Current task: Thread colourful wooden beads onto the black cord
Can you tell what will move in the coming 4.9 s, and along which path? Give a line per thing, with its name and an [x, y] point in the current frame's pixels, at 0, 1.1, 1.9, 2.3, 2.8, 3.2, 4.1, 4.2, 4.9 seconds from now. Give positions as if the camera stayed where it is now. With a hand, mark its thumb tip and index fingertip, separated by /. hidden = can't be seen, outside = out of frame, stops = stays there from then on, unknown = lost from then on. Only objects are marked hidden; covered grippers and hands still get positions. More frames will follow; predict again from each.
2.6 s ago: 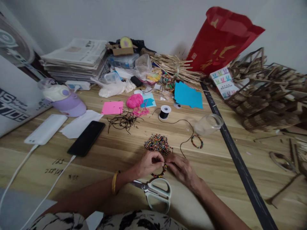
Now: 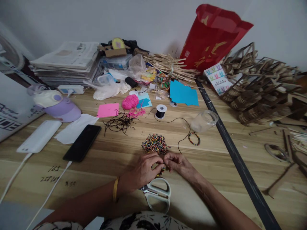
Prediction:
left hand: [162, 163]/[163, 167] [161, 164]/[163, 166] [164, 165]/[164, 167] [162, 167]/[162, 167] [162, 168]/[160, 169] [167, 166]/[161, 166] [164, 160]/[159, 163] stops
right hand: [165, 162]/[166, 166] [167, 162]/[168, 165] [165, 164]/[167, 166] [166, 164]/[171, 171] [167, 164]/[170, 170] [167, 157]/[165, 159] [164, 166]/[161, 167] [164, 167]/[161, 168] [162, 168]/[161, 170]

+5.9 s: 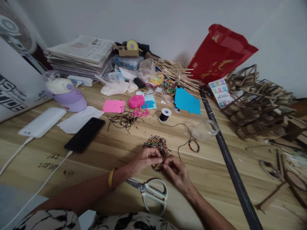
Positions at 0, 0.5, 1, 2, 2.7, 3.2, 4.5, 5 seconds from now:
colourful beaded bracelet: [157, 166] [157, 168] [158, 168] [164, 163] [151, 155] [149, 151] [148, 151] [150, 153]
white-handled scissors: [148, 191] [148, 191] [148, 191] [148, 191] [145, 190] [174, 180] [176, 162] [172, 162]
left hand: [164, 161]/[160, 161] [162, 165]/[160, 164] [163, 166]/[160, 165] [167, 164]/[163, 164] [160, 146]/[157, 152] [155, 141]/[155, 144] [155, 143]/[153, 144] [158, 148]/[156, 150]
right hand: [164, 166]/[165, 170] [165, 167]/[164, 170] [164, 166]/[164, 170] [173, 162]/[171, 164] [153, 201]/[145, 188] [179, 193]/[168, 175] [183, 175]/[167, 159] [172, 172]/[164, 158]

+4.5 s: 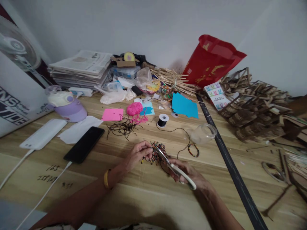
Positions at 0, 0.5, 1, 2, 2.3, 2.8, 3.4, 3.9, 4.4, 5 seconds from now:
colourful beaded bracelet: [147, 158] [148, 161] [148, 161] [149, 158] [150, 158] [151, 161] [151, 162] [151, 162] [149, 161] [142, 144]
white-handled scissors: [175, 168] [172, 169] [171, 170] [171, 167] [170, 166] [169, 166] [168, 165] [168, 166] [167, 166] [152, 193]
left hand: [153, 150]/[151, 151] [156, 155]/[155, 157] [157, 155]/[155, 157] [153, 151]/[151, 151] [153, 150]/[150, 150] [156, 156]/[154, 155] [156, 157]/[156, 157] [157, 157]/[156, 157] [155, 154]/[154, 154] [146, 140]/[146, 140]
right hand: [182, 182]/[166, 165] [171, 179]/[163, 164] [168, 176]/[162, 165] [169, 172]/[167, 157] [169, 171]/[167, 156] [168, 171]/[167, 156] [168, 173]/[165, 157] [169, 173]/[164, 158] [167, 174]/[164, 158] [155, 201]/[150, 187]

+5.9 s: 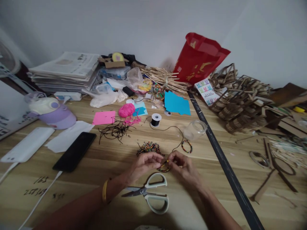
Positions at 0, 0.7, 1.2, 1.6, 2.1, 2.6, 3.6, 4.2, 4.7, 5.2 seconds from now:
colourful beaded bracelet: [164, 165] [187, 149] stops
white-handled scissors: [149, 193] [149, 193] [149, 193] [149, 193] [150, 196] [147, 204] stops
black cord: [178, 146] [178, 146] [177, 146] [177, 146] [177, 146] [177, 146] [174, 154] [174, 155] [173, 153] [173, 151]
left hand: [162, 166]/[163, 161] [144, 148]/[144, 147] [141, 147]/[142, 148] [148, 161]/[147, 163] [153, 190]/[156, 187] [156, 182]/[154, 184] [148, 160]/[148, 163] [157, 173]/[158, 177] [155, 165]/[158, 167] [151, 161]/[151, 163]
right hand: [169, 160]/[170, 161] [184, 147]/[183, 150] [156, 167]/[154, 168] [159, 162]/[158, 164] [163, 158]/[163, 160] [161, 166]/[161, 169] [179, 164]/[180, 167] [159, 178]/[159, 170] [156, 167]/[158, 167] [157, 162]/[158, 165]

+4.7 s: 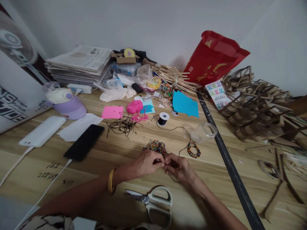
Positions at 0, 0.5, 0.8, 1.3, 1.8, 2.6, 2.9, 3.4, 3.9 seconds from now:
black cord: [180, 153] [180, 152] [181, 150] [182, 151] [182, 152] [183, 151] [182, 152] [184, 149] [184, 149]
left hand: [161, 164]/[164, 166] [157, 159]/[157, 161] [153, 160]/[155, 163] [157, 164]/[156, 165] [159, 158]/[159, 161] [161, 161]/[159, 159] [161, 162]/[160, 161] [161, 160]/[158, 158] [160, 160]/[158, 157]
right hand: [163, 166]/[164, 166] [163, 161]/[164, 164] [167, 158]/[168, 161] [167, 161]/[165, 163] [168, 161]/[167, 163] [169, 161]/[168, 163] [169, 162]/[167, 164] [168, 159]/[165, 158] [167, 160]/[164, 159]

